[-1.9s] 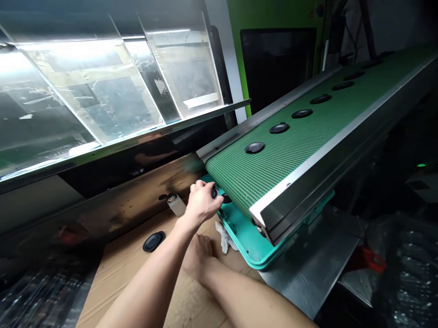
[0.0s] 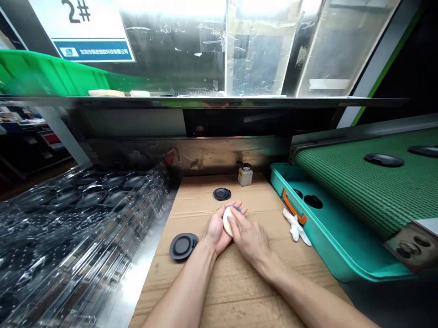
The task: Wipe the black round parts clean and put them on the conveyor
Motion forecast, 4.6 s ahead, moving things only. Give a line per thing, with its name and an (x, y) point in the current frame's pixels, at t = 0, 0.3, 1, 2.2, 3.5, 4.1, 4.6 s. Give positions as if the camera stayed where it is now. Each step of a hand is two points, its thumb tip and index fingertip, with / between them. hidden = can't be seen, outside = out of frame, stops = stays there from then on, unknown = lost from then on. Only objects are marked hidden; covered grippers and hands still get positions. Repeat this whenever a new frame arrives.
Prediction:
white round wiping pad: (228, 220) (231, 212) (235, 223) (247, 222) (232, 213) (245, 202) (234, 219)
black round plastic part: (237, 211) (227, 215) (234, 210) (235, 216) (230, 218) (234, 214) (234, 208)
right hand: (234, 212)/(235, 202) (237, 210)/(238, 201) (235, 215)/(231, 213) (245, 215)/(242, 218) (237, 207)/(236, 203) (251, 199)/(249, 194) (236, 215)/(232, 208)

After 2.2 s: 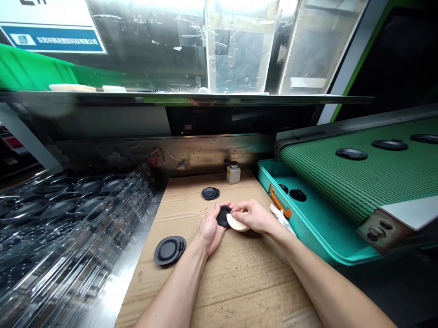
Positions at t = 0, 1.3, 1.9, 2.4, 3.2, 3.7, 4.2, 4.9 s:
white round wiping pad: (236, 222) (221, 214) (233, 202) (222, 220) (235, 217) (224, 217) (228, 201) (225, 205)
right hand: (234, 216)/(230, 218) (226, 208)/(225, 203) (239, 198)/(237, 194) (224, 216)/(220, 209) (236, 212)/(230, 209) (229, 211)/(224, 208) (231, 203)/(229, 197) (227, 207)/(225, 201)

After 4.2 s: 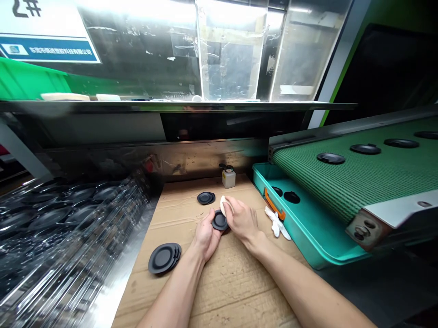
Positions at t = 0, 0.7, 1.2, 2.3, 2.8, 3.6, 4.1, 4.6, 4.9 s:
white round wiping pad: (223, 205) (220, 209) (224, 220) (231, 209) (236, 202) (215, 214) (228, 198) (217, 217) (238, 203)
right hand: (226, 207)/(223, 201) (222, 211)/(221, 205) (225, 215)/(223, 216) (232, 207)/(232, 205) (241, 201)/(240, 196) (216, 216)/(216, 207) (229, 203)/(230, 193) (221, 216)/(220, 205) (240, 203)/(241, 198)

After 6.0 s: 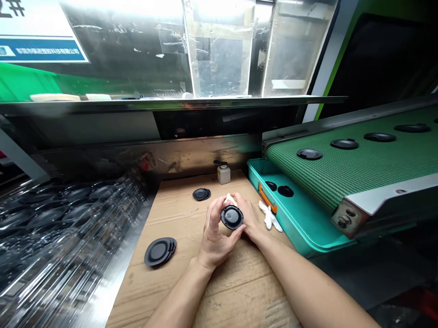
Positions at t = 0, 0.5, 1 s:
black round plastic part: (232, 217) (218, 226) (204, 193)
left hand: (242, 230)/(222, 200) (229, 228)/(225, 220) (209, 199)/(201, 184)

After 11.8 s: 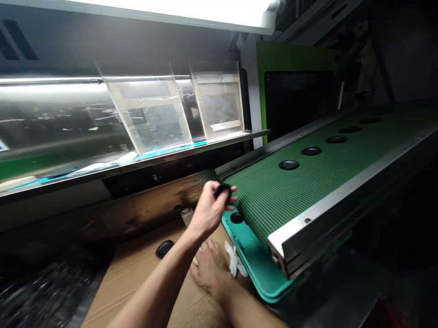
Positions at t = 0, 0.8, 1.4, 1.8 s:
white round wiping pad: hidden (147, 295) (163, 282) (180, 269)
black round plastic part: (222, 193) (182, 253) (152, 296) (146, 295)
left hand: (228, 191)/(223, 188) (147, 286)/(160, 270) (145, 286)/(155, 271) (136, 290)/(151, 274)
right hand: (193, 263)/(195, 254) (150, 295)/(149, 278) (163, 289)/(164, 275) (178, 278)/(183, 265)

